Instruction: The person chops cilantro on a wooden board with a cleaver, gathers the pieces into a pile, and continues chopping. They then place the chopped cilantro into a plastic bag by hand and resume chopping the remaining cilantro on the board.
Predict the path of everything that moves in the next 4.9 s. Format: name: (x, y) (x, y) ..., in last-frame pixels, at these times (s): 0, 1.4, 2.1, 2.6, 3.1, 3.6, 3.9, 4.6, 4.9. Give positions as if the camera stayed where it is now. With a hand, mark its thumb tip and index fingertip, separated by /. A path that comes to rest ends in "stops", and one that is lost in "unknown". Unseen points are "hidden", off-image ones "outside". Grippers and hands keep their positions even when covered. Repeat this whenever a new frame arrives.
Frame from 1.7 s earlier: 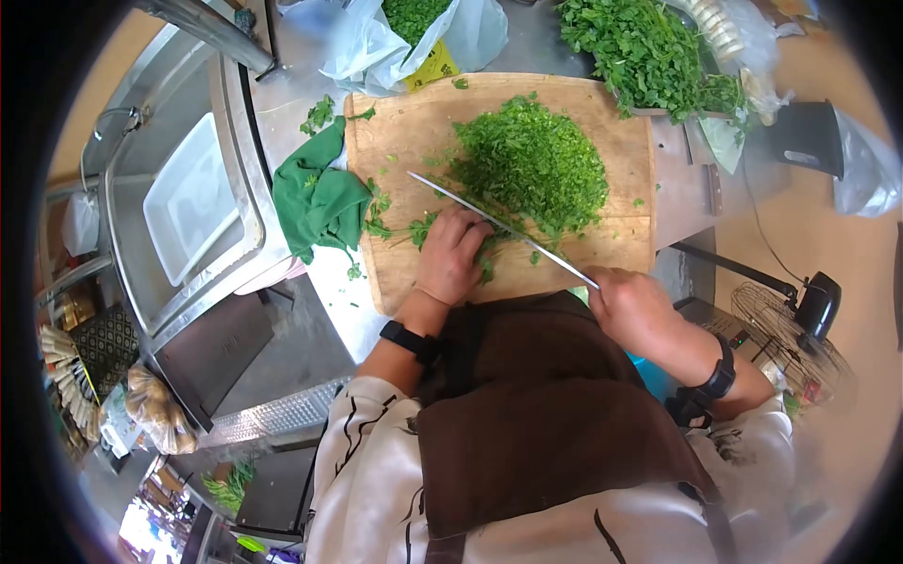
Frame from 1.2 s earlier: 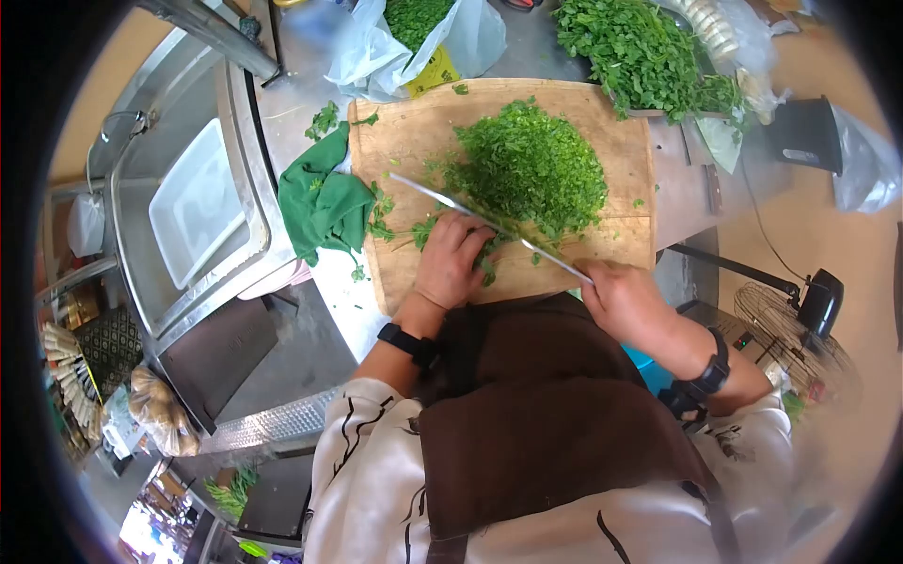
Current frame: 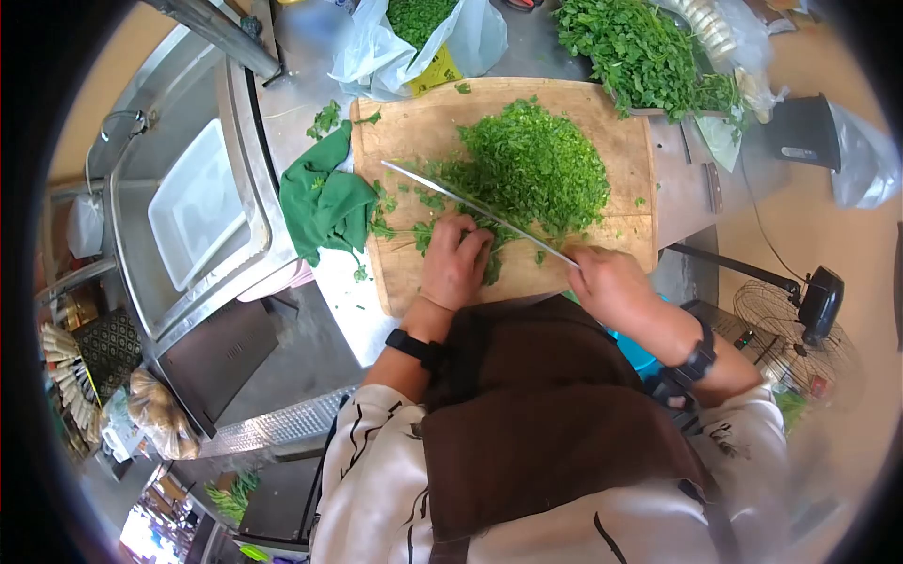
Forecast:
steel cleaver: (483, 211) (493, 240) (471, 224) (477, 232) (485, 246) (475, 236) (454, 211) (455, 214) (483, 243)
left hand: (483, 248)/(487, 236) (480, 247)/(478, 235) (478, 250)/(477, 239) (477, 248)/(474, 237) stops
right hand: (571, 270)/(574, 265) (582, 294)/(584, 287) (559, 283)/(563, 280) (566, 289)/(570, 283) (576, 297)/(584, 296) (569, 291)/(576, 289) (538, 260)/(542, 256) (538, 269)/(545, 268) (572, 295)/(578, 291)

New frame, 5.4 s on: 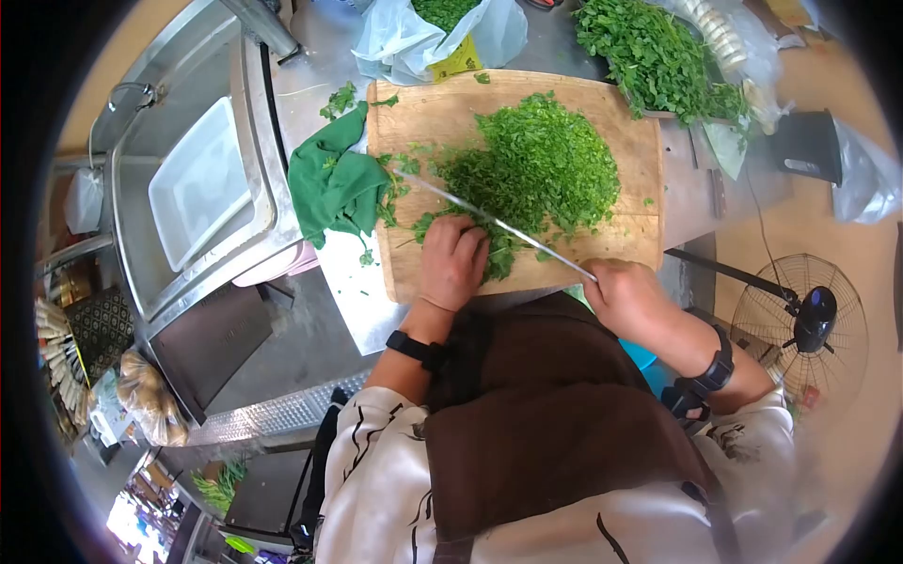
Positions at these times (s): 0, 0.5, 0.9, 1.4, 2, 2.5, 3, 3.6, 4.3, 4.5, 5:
steel cleaver: (497, 221) (484, 212) (466, 213) (517, 157) (505, 205) (506, 211) (490, 190) (491, 192) (495, 214) (487, 214) (497, 231)
small bunch of cilantro: (467, 233) (465, 234) (468, 238) (495, 209) (490, 218) (483, 217) (480, 215) (478, 216) (476, 224) stops
pile of chopped cilantro: (539, 166) (539, 166) (539, 166) (556, 157) (539, 166) stops
left hand: (484, 243)/(483, 232) (476, 244)/(477, 233) (486, 249)/(481, 232) (493, 230)/(505, 211) (500, 229)/(503, 216) (496, 237)/(502, 220) (495, 230)/(500, 219) (490, 229)/(495, 222) (487, 235)/(492, 227) stops
right hand: (585, 283)/(592, 283) (566, 270)/(574, 268) (547, 268)/(556, 269) (583, 229)/(587, 232) (584, 270)/(587, 267) (595, 277)/(599, 269) (567, 250)/(574, 248) (568, 254)/(575, 252) (583, 275)/(588, 270) (569, 273)/(574, 268) (585, 289)/(589, 283)

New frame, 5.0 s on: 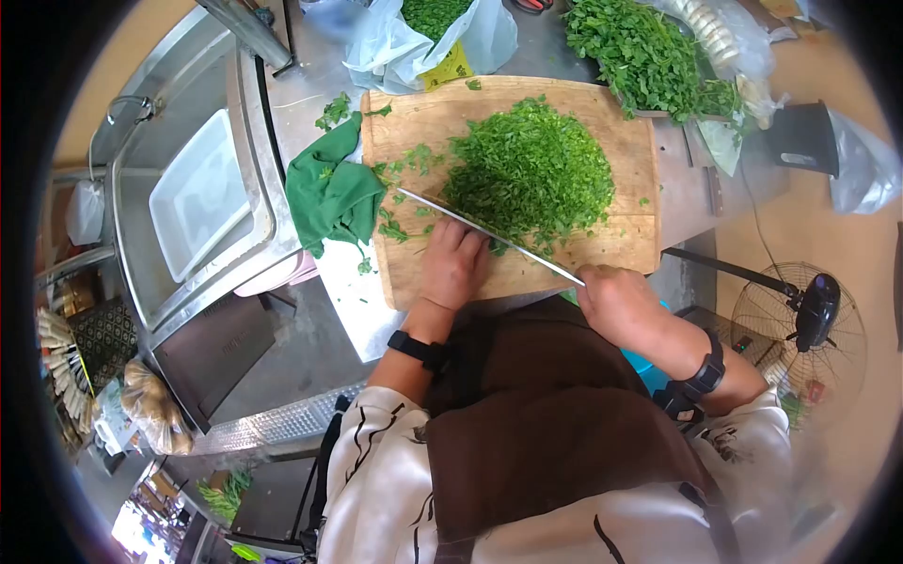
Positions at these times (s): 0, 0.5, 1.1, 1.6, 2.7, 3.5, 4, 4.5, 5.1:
steel cleaver: (491, 235) (487, 232) (491, 240) (476, 231) (475, 244) (501, 168) (488, 221) (480, 224) (491, 224)
small bunch of cilantro: (468, 233) (465, 234) (461, 239) (461, 243) (462, 250) (475, 231) (468, 234) stops
pile of chopped cilantro: (532, 171) (532, 171) (532, 171) (532, 171) (532, 171) (557, 161) (544, 168) stops
left hand: (483, 241)/(484, 233) (478, 248)/(479, 238) (473, 255)/(478, 243) (480, 259)/(477, 248) (473, 264)/(474, 254) (484, 233)/(480, 231) (482, 246)/(480, 244) (477, 244)/(475, 244) (467, 245)/(462, 244)
right hand: (580, 291)/(584, 285) (575, 287)/(580, 280) (572, 292)/(578, 286) (565, 284)/(569, 280) (564, 293)/(571, 291) (567, 234)/(572, 236) (567, 272)/(575, 270) (566, 273)/(576, 271) (571, 261)/(579, 259)

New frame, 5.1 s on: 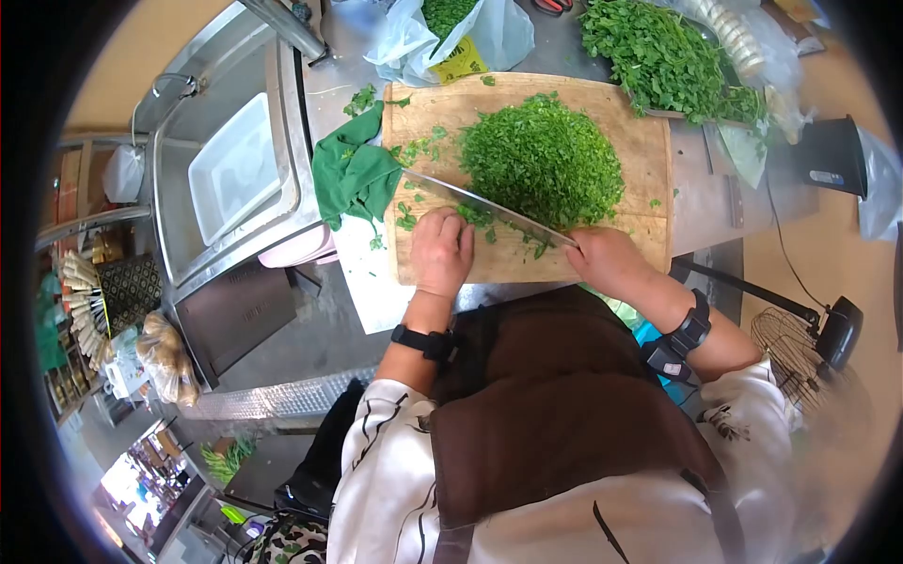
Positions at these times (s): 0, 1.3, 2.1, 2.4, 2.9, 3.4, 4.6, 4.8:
steel cleaver: (491, 209) (633, 143) (582, 152) (539, 180) (504, 184) (501, 195) (491, 184) (482, 200)
small bunch of cilantro: (467, 217) (470, 221) (470, 221) (482, 198) (472, 210) (470, 217) (468, 208) (459, 217)
left hand: (469, 228)/(463, 226) (569, 231)/(564, 232) (436, 150)/(434, 134) (470, 197)/(458, 188) (487, 232)/(464, 204) (480, 236)/(462, 214) (470, 230)/(462, 227) (463, 228)/(454, 227)
right hand: (566, 249)/(577, 250) (659, 225)/(665, 241) (635, 242)/(636, 251) (602, 244)/(614, 250) (582, 243)/(593, 244) (581, 256)/(593, 258) (574, 252)/(587, 255) (566, 263)/(578, 263)

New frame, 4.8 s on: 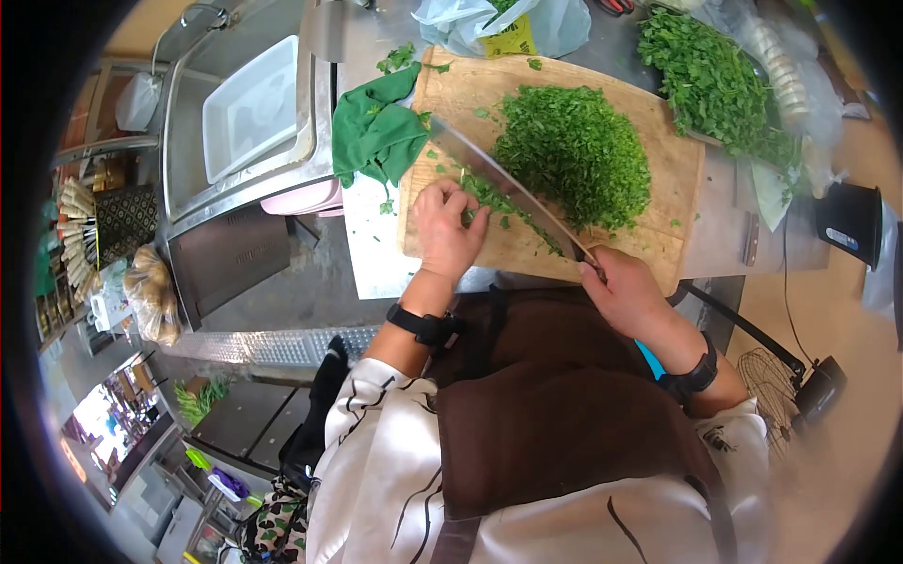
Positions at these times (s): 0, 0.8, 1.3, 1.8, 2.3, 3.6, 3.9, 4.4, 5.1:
steel cleaver: (509, 186) (492, 196) (562, 172) (583, 170) (593, 171) (570, 165) (555, 175) (512, 191) (506, 187)
small bunch of cilantro: (480, 197) (469, 208) (502, 177) (524, 172) (521, 171) (507, 180) (504, 178) (492, 190) (492, 194)
left hand: (482, 210)/(473, 207) (465, 225)/(464, 220) (473, 180)/(473, 174) (524, 181)/(520, 177) (518, 160)/(512, 158) (504, 205)/(496, 195) (506, 194)/(505, 192) (500, 199)/(500, 197) (495, 205)/(498, 198)
right hand: (583, 268)/(595, 271) (559, 260)/(569, 261) (614, 268)/(624, 275) (629, 269)/(640, 278) (635, 269)/(642, 276) (625, 255)/(634, 260) (614, 259)/(622, 261) (590, 258)/(595, 256) (577, 250)/(586, 250)

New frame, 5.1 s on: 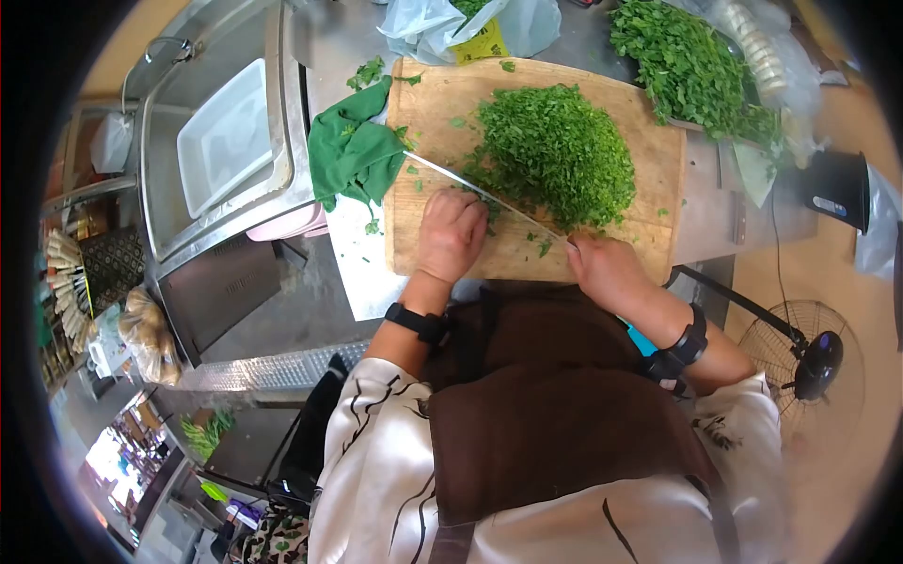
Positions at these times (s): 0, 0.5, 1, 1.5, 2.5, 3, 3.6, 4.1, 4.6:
steel cleaver: (490, 196) (493, 199) (497, 206) (498, 215) (491, 222) (489, 221) (485, 233) (480, 241) (482, 250)
small bunch of cilantro: (477, 204) (474, 205) (473, 206) (464, 212) (456, 216) (449, 220) (438, 231) stops
left hand: (480, 216)/(483, 209) (481, 216)/(482, 210) (478, 220)/(481, 212) (476, 220)/(479, 213) (470, 224)/(474, 218) (468, 232)/(472, 224) (460, 248)/(454, 244) (451, 249)/(449, 247) (447, 256)/(443, 249)
right hand: (568, 253)/(576, 252) (572, 257)/(583, 257) (575, 262)/(585, 261) (580, 269)/(589, 268) (572, 271)/(584, 272) (570, 269)/(576, 265) (571, 276)/(580, 273) (572, 282)/(583, 280) (572, 284)/(581, 278)

